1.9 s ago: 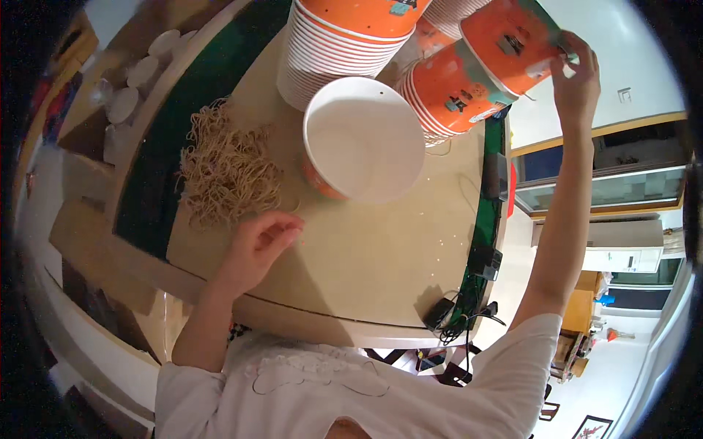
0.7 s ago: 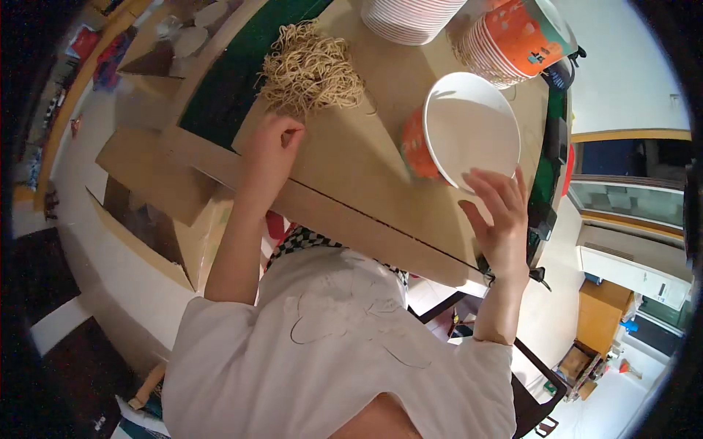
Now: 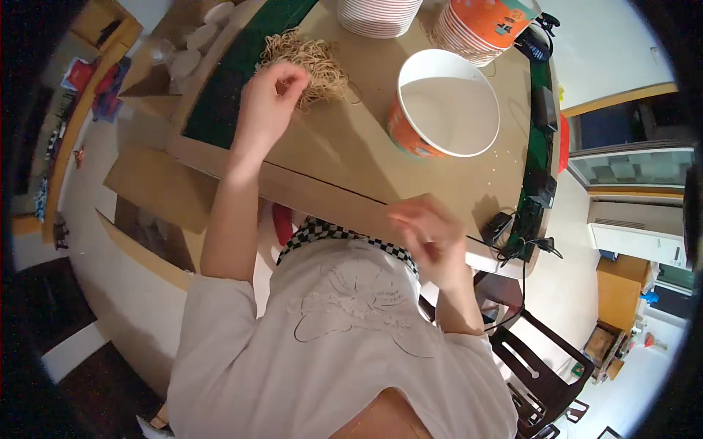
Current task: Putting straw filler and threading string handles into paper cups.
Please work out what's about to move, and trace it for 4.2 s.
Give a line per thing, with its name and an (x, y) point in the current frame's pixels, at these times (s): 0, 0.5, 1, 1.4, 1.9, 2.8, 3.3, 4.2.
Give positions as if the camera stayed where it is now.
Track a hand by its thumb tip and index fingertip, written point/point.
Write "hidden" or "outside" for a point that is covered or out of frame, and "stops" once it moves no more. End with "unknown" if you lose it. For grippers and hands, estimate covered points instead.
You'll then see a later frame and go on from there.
piece of tan twine: hidden hidden (344, 103) (345, 122) (352, 144) (406, 192) (445, 192) (434, 216)
left hand: (302, 80)/(301, 74) (311, 106)/(316, 103) (339, 112)/(331, 112) (347, 153)/(345, 152) (339, 166)/(337, 162) (361, 190)/(357, 184) (403, 189)/(399, 189) (430, 137)/(433, 131)
right hand: (403, 223)/(396, 214) (346, 147)/(345, 122) (369, 167)/(370, 158) (353, 135)/(349, 134) (371, 105)/(365, 90) (500, 208)/(512, 199) (480, 197)/(477, 199) (455, 183)/(455, 181)

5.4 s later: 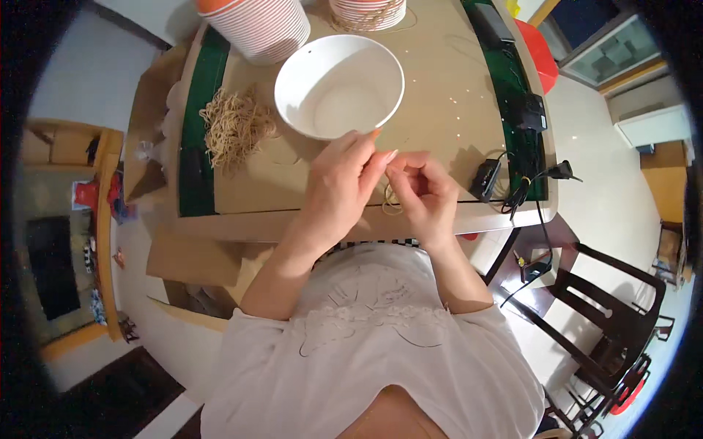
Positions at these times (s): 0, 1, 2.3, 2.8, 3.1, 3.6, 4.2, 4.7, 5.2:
orange paper cup with white inside: (339, 88) (342, 85) (341, 119) (321, 119) (317, 112) (320, 105) (329, 101) stops
piece of tan twine: (390, 193) (392, 191) (386, 147) (373, 138) (383, 129) (378, 123) (380, 129) (371, 120) (367, 120)
left hand: (383, 155)/(375, 137) (368, 138)/(372, 124) (375, 110)/(379, 113) (371, 113)/(368, 114) (374, 141)/(376, 131) (376, 127)/(375, 123) (356, 142)/(370, 133) (364, 121)/(366, 125) (363, 122)/(365, 122)
right hand: (387, 172)/(390, 166) (388, 139)/(393, 136) (355, 189)/(353, 173) (379, 119)/(382, 112) (374, 107)/(373, 107) (377, 104)/(375, 103) (384, 110)/(380, 111) (379, 123)/(377, 117) (376, 135)/(373, 115)

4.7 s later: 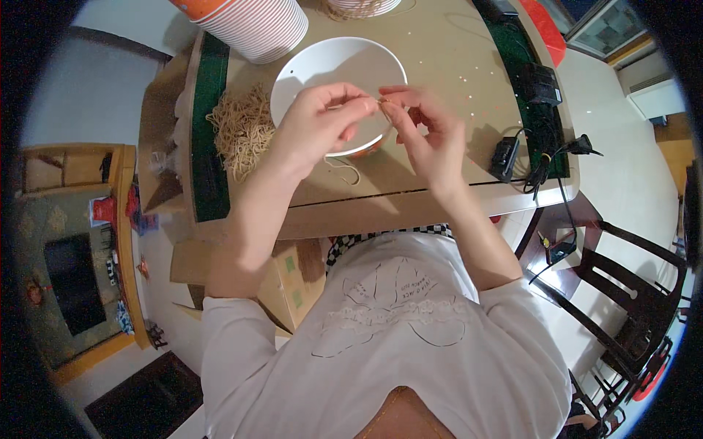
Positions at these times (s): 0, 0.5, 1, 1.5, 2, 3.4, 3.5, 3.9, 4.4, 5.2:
orange paper cup with white inside: (338, 88) (337, 88) (336, 92) (340, 99) (346, 137) (354, 117) (348, 116) (340, 125) (340, 144) (379, 106)
piece of tan twine: (379, 105) (375, 105) (380, 108) (382, 102) (373, 98) (387, 127) (386, 135) (370, 128) (350, 158) (346, 157)
left hand: (371, 106)/(374, 110) (371, 107)/(373, 108) (370, 109)/(374, 102) (369, 100)/(370, 97) (363, 89)/(363, 89) (356, 135)/(354, 134) (351, 146)/(350, 144) (334, 130)/(334, 125) (305, 117)/(309, 111) (333, 184)/(317, 167)
right hand: (388, 107)/(385, 101) (387, 120)/(381, 100) (388, 110)/(388, 107) (380, 111)/(383, 105) (380, 108)/(382, 101) (414, 133)/(412, 125) (416, 135)/(413, 127) (417, 137)/(408, 108) (402, 185)/(384, 166) (383, 172)/(392, 169)

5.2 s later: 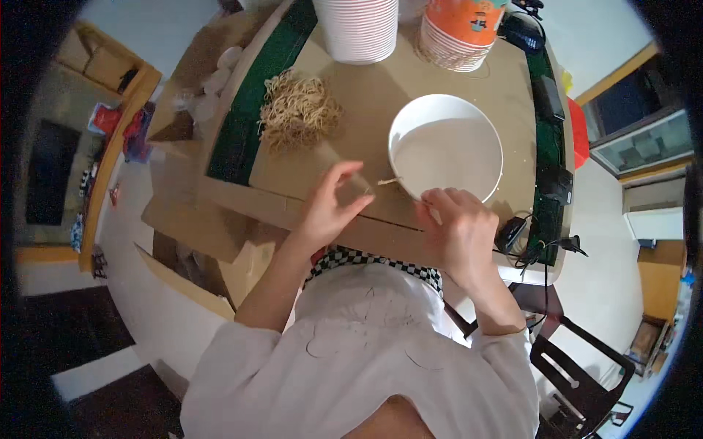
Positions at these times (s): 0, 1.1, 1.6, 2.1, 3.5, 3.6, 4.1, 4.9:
orange paper cup with white inside: (445, 154) (443, 146) (442, 135) (442, 134) (402, 129) (402, 130) (396, 135) (389, 133)
piece of tan twine: (389, 181) (399, 177) (395, 160) (390, 155) (421, 196) (422, 196) (439, 201) (424, 194)
left hand: (367, 199)/(360, 179) (389, 179)/(395, 174) (390, 163)/(390, 160) (384, 155)/(383, 152) (341, 105)/(350, 106) (343, 106)/(351, 107) (429, 152)/(435, 131) (433, 168)/(432, 142)
right hand: (424, 208)/(434, 209) (431, 210)/(439, 191) (568, 329)/(592, 315) (575, 306)/(591, 287) (503, 325)/(518, 311) (507, 338)/(519, 323) (503, 179)/(503, 173) (448, 163)/(448, 159)

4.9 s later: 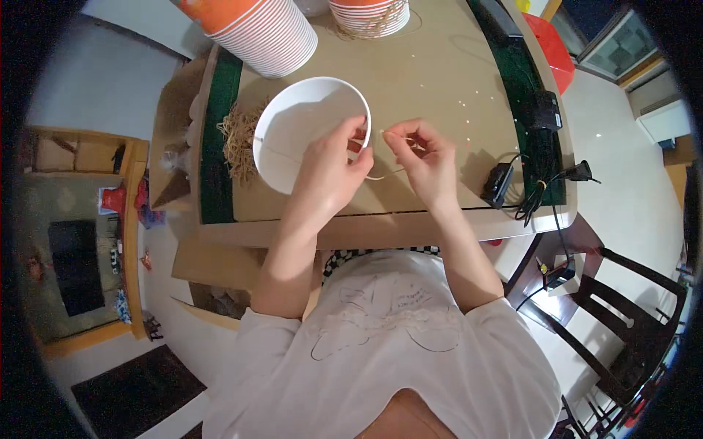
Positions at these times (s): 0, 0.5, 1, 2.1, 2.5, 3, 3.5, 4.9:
orange paper cup with white inside: (312, 134) (323, 131) (326, 132) (326, 132) (326, 132) (326, 131) (321, 134) (323, 156)
piece of tan twine: (376, 177) (374, 187) (368, 189) (391, 188) (379, 200) (365, 200) (371, 191) (387, 161)
left hand: (371, 148)/(364, 122) (366, 163)/(374, 139) (372, 151)/(374, 142) (389, 185)/(380, 182) (380, 161)/(369, 163) (367, 157)/(375, 147) (366, 146)/(363, 141) (372, 158)/(361, 153)
right hand: (388, 136)/(388, 132) (381, 152)/(381, 146) (385, 155)/(388, 150) (395, 191)/(395, 185) (394, 177)/(398, 172) (387, 161)/(392, 158) (399, 144)/(401, 133) (392, 150)/(391, 145)

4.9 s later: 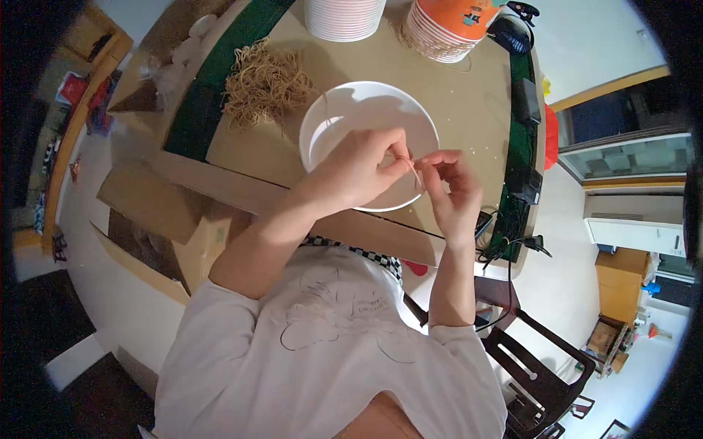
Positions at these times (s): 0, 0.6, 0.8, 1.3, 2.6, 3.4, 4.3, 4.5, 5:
orange paper cup with white inside: (369, 140) (372, 135) (373, 133) (369, 126) (374, 128) (375, 138) (374, 145) (374, 143) (350, 147)
piece of tan twine: (416, 173) (424, 170) (425, 176) (421, 173) (415, 158) (417, 164) (429, 167) (427, 179) (435, 189)
left hand: (406, 165)/(398, 155) (404, 178)/(413, 178) (413, 179)/(414, 173) (419, 162)/(417, 167) (410, 153)/(408, 152) (410, 163)/(410, 158) (414, 170)/(411, 160) (414, 177)/(410, 169) (439, 170)/(439, 167)
right hand: (422, 166)/(424, 161) (429, 162)/(430, 159) (427, 165)/(429, 161) (422, 177)/(424, 168) (410, 167)/(420, 162) (414, 171)/(418, 165) (429, 178)/(435, 173) (428, 187)/(435, 182) (434, 198)/(441, 193)

